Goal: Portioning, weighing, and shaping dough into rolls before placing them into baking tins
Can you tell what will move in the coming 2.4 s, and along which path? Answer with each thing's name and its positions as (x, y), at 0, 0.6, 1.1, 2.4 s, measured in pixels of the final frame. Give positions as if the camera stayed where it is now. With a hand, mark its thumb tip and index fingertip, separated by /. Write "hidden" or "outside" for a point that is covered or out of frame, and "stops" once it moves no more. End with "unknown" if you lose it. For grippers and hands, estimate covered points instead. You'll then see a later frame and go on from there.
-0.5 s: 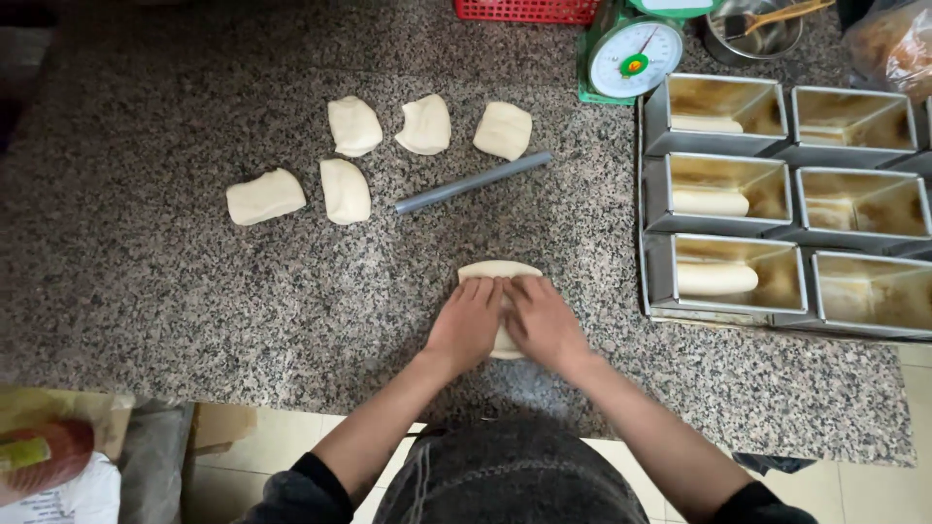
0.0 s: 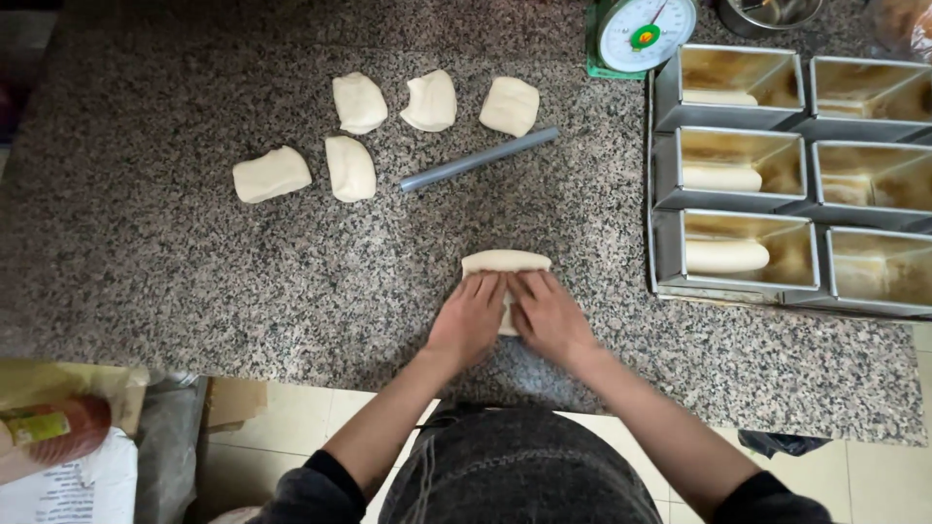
rolled dough piece: (505, 268) (502, 276) (505, 291) (506, 320)
left hand: (501, 306)/(503, 276) (502, 317)/(504, 284) (503, 338)/(506, 304) (504, 371)/(507, 337)
right hand: (513, 310)/(506, 281) (508, 322)/(504, 292) (509, 342)/(507, 308) (514, 372)/(505, 339)

